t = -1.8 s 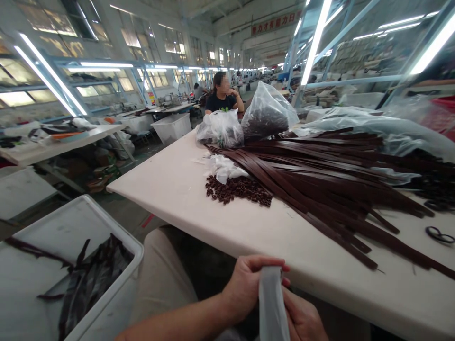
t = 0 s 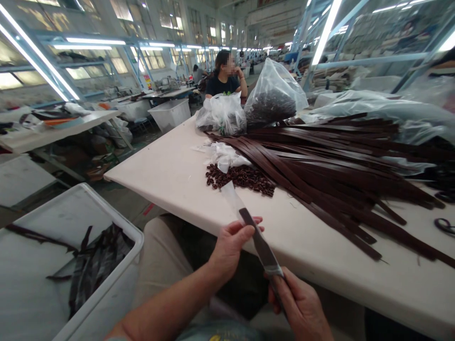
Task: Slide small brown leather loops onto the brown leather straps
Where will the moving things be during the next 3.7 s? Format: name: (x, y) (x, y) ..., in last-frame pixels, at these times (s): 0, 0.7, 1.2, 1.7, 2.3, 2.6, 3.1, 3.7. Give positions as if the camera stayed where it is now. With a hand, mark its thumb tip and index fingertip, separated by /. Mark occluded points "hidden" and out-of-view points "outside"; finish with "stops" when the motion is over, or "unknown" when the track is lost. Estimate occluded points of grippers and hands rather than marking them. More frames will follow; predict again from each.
brown leather strap: (273, 270) (268, 263) (270, 265) (270, 268) (284, 282) (297, 300) (276, 277) (292, 298)
clear plastic sleeve: (259, 242) (263, 255) (269, 262) (265, 261) (286, 284) (301, 305) (280, 283) (306, 314)
left hand: (260, 235)/(264, 229) (264, 241)/(272, 248) (266, 245)/(269, 242) (240, 208)/(243, 212) (234, 216)/(230, 216) (249, 241)/(241, 234) (264, 259)/(257, 255) (263, 259)/(256, 256)
right hand: (271, 275)/(267, 286) (267, 266)/(263, 279) (270, 264)/(267, 279) (271, 282)/(275, 299) (317, 328)/outside (324, 320)/(313, 317) (271, 279)/(270, 273) (302, 317)/(310, 327)

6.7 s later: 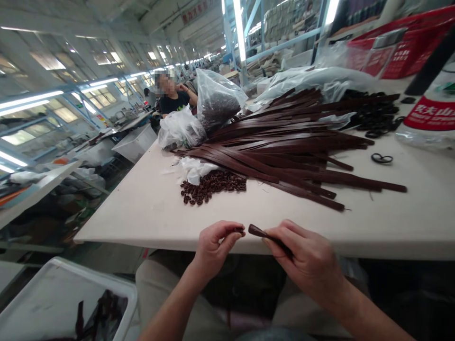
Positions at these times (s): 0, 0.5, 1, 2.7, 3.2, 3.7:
brown leather strap: (279, 244) (286, 271) (284, 287) hidden hidden (245, 271)
clear plastic sleeve: hidden (367, 305) (363, 326) hidden hidden hidden
small brown leather loop: (241, 231) (252, 254) (259, 274) hidden hidden hidden
left hand: (239, 234)/(242, 229) (254, 263)/(255, 249) (261, 287)/(260, 268) unknown
right hand: (270, 237)/(264, 240) (273, 266)/(269, 271) (267, 281)/(265, 288) unknown

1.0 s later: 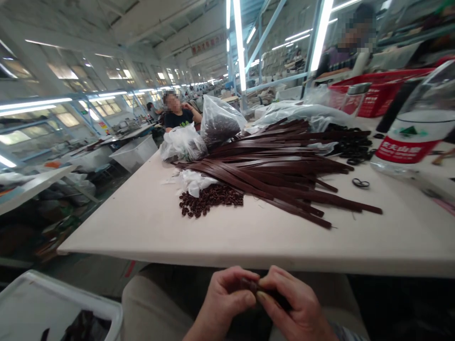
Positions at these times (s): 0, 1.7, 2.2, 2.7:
brown leather strap: (277, 297) hidden hidden (240, 284)

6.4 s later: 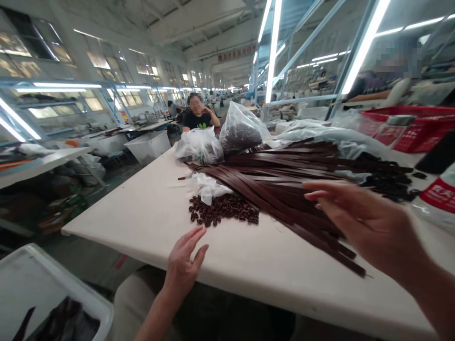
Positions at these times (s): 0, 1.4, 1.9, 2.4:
brown leather strap: hidden hidden (251, 331) outside
left hand: (204, 246)/(206, 232) (229, 260)/(234, 224) (194, 265)/(206, 257) (182, 287)/(196, 275)

